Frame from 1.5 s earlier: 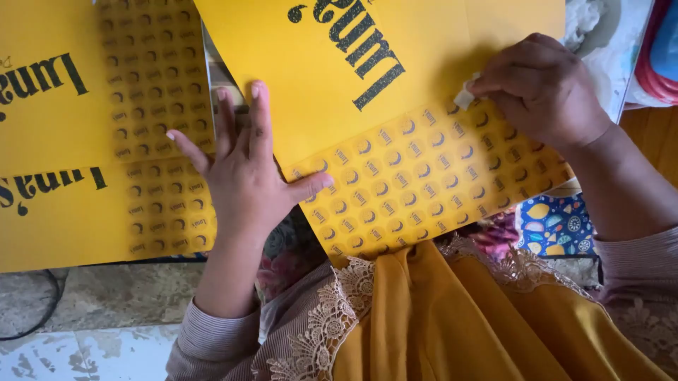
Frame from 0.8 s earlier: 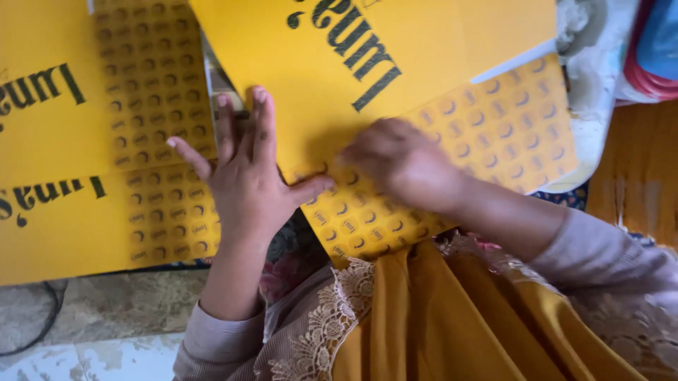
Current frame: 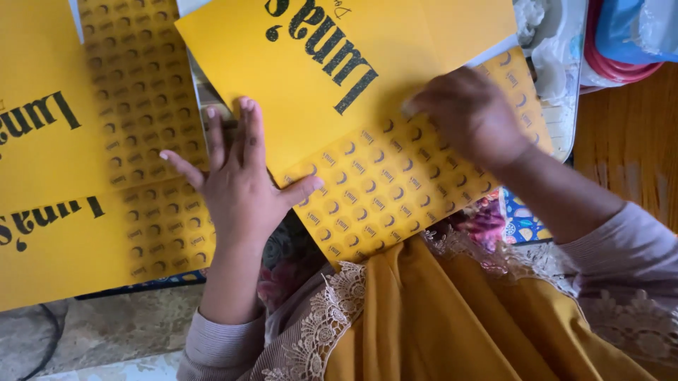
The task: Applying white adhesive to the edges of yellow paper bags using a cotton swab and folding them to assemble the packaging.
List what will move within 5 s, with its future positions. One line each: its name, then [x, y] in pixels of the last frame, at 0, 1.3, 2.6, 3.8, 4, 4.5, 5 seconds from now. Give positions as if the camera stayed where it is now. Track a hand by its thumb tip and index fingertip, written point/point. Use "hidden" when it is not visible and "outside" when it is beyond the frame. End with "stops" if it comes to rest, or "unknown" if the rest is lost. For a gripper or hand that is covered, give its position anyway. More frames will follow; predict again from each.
yellow Luna's paper bag: [373, 97] [378, 101] [413, 104] [395, 91] [393, 105] [379, 82] [378, 91]
small white cotton wad: [410, 107] hidden [436, 93] [419, 139] [419, 142] [432, 119] [432, 126]
left hand: [332, 179]/[252, 109] [306, 190]/[250, 107] [348, 169]/[303, 112] [327, 175]/[286, 111] [331, 180]/[288, 117] [366, 176]/[309, 107] [371, 186]/[318, 114]
right hand: [425, 105]/[412, 106] [295, 187]/[292, 183] [455, 85]/[448, 91] [432, 142]/[431, 138] [431, 142]/[431, 139] [448, 132]/[436, 118] [455, 135]/[436, 122]

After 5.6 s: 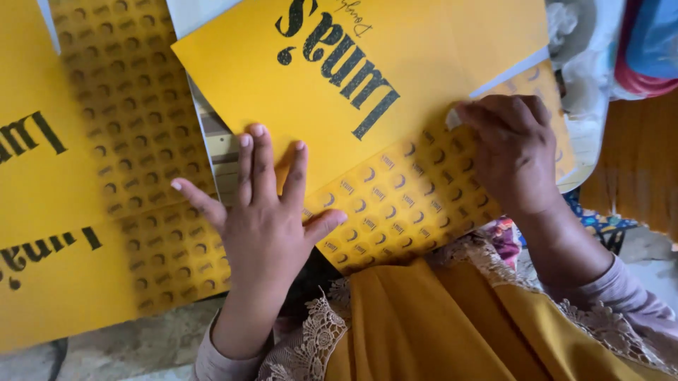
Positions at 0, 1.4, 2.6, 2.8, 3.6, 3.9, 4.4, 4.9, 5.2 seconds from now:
yellow Luna's paper bag: [387, 111] [393, 134] [395, 138] [393, 136] [394, 130] [392, 128] [393, 137] [389, 131] [393, 138]
small white cotton wad: [453, 117] [453, 119] [395, 161] [395, 161] [395, 164] [560, 160] stops
large crumpled white tissue: [581, 74] [581, 74] [581, 74] [581, 74] [581, 74] [581, 74] [581, 74] [581, 74] [556, 83]
left hand: [357, 211]/[303, 137] [353, 222]/[288, 148] [350, 222]/[278, 144] [349, 224]/[276, 144] [356, 223]/[296, 144] [354, 222]/[286, 145] [351, 230]/[274, 145] [337, 213]/[266, 150] [356, 227]/[269, 151]
right hand: [484, 129]/[461, 108] [488, 128]/[462, 114] [409, 170]/[394, 160] [358, 213]/[333, 194] [418, 187]/[422, 180] [610, 131]/[615, 140] [483, 133]/[469, 123] [335, 239]/[307, 229] [582, 86]/[576, 81]

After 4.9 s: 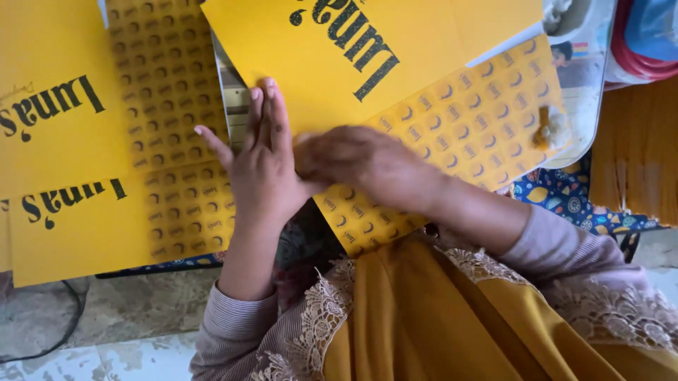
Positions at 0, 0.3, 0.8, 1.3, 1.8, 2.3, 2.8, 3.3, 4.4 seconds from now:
large crumpled white tissue: [557, 13] [552, 43] [567, 33] stops
left hand: [337, 170]/[272, 93] [352, 173]/[275, 93] [349, 172]/[271, 93] [351, 170]/[273, 91] [337, 145]/[331, 93] [394, 155]/[380, 77] [394, 153]/[379, 74] [393, 157]/[379, 77] [388, 154]/[379, 80]
right hand: [332, 182]/[306, 171] [577, 48]/[571, 41] [472, 121]/[473, 108] [416, 105]/[402, 90] [413, 164]/[396, 148] [406, 161]/[394, 142] [403, 158]/[396, 145] [402, 160]/[398, 146] [406, 131]/[394, 118]

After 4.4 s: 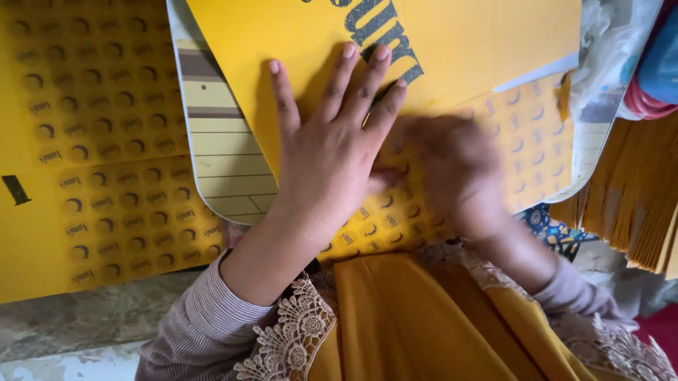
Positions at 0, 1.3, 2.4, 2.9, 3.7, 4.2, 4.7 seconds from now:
yellow Luna's paper bag: [413, 101] [408, 99] [405, 101] [406, 101] [404, 99] stops
small white cotton wad: hidden [345, 157] [326, 164] [385, 133] [465, 87] [434, 106] [404, 125]
left hand: [393, 168]/[400, 84] [319, 190]/[279, 130] [315, 185]/[277, 127] [323, 188]/[276, 128] [322, 192]/[272, 124] [290, 176]/[269, 124] [318, 194]/[264, 128]
right hand: [419, 147]/[408, 130] [372, 167]/[349, 150] [361, 187]/[334, 154] [408, 159]/[387, 128] [485, 116]/[471, 83] [297, 190]/[280, 159] [428, 155]/[412, 119]

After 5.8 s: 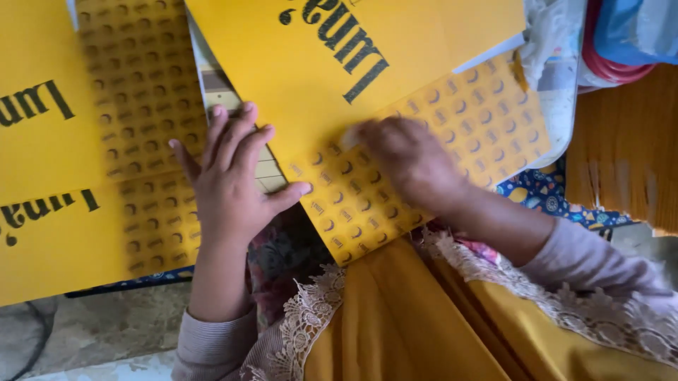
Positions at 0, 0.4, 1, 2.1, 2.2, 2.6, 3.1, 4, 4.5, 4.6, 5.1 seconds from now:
yellow Luna's paper bag: [379, 93] [376, 93] [373, 91] [372, 91] [371, 90] [373, 90] [372, 91] [400, 90] [382, 112] [395, 112] [433, 123]
small white cotton wad: [351, 137] [413, 96] [433, 77] [323, 150] [375, 112] [329, 140] [407, 65] [485, 132] [466, 160] [470, 159] [488, 149]
left hand: [319, 181]/[270, 133] [316, 185]/[265, 135] [313, 183]/[264, 134] [310, 186]/[261, 135] [312, 187]/[262, 134] [307, 184]/[261, 134] [311, 187]/[262, 134] [314, 173]/[224, 160] [315, 201]/[303, 179] [336, 206]/[324, 185] [361, 229]/[358, 213]
right hand: [373, 156]/[357, 132] [430, 109]/[416, 90] [452, 94]/[439, 69] [338, 152]/[325, 146] [393, 121]/[382, 107] [339, 145]/[330, 133] [426, 82]/[418, 70] [502, 152]/[492, 126] [478, 164]/[468, 153] [479, 165]/[475, 154] [489, 162]/[495, 143]

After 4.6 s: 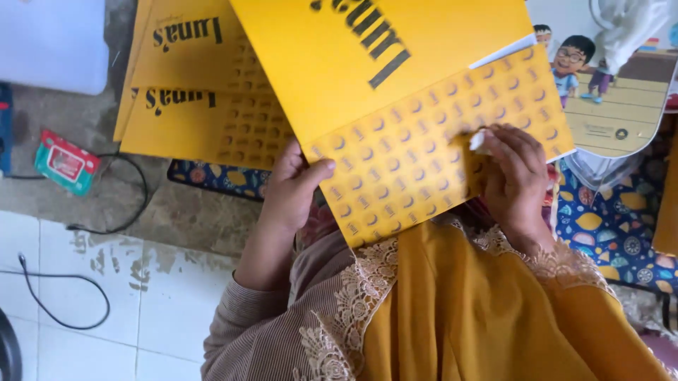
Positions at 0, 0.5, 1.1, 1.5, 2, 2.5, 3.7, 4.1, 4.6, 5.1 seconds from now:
yellow Luna's paper bag: [403, 83] [402, 86] [365, 92] [348, 91] [353, 89] [387, 88] [381, 84] [197, 69] [168, 83] [144, 84]
small white cotton wad: [479, 141] [504, 133] [479, 130] [349, 151] [379, 146] [448, 114] [444, 147] [457, 145] hidden hidden
left hand: [330, 168]/[325, 148] [333, 185]/[332, 168] [324, 185]/[321, 172] [326, 194]/[319, 188] [324, 193]/[315, 180] [325, 188]/[321, 170] [314, 185]/[302, 158] [214, 168]/[205, 143] [216, 148]/[156, 168] [390, 174]/[392, 151]
right hand: [489, 149]/[484, 135] [506, 149]/[510, 125] [480, 145]/[481, 126] [365, 148]/[348, 140] [395, 146]/[390, 130] [457, 136]/[456, 106] [459, 160]/[453, 141] [467, 162]/[465, 141] [510, 116]/[505, 106] [536, 118]/[547, 109]

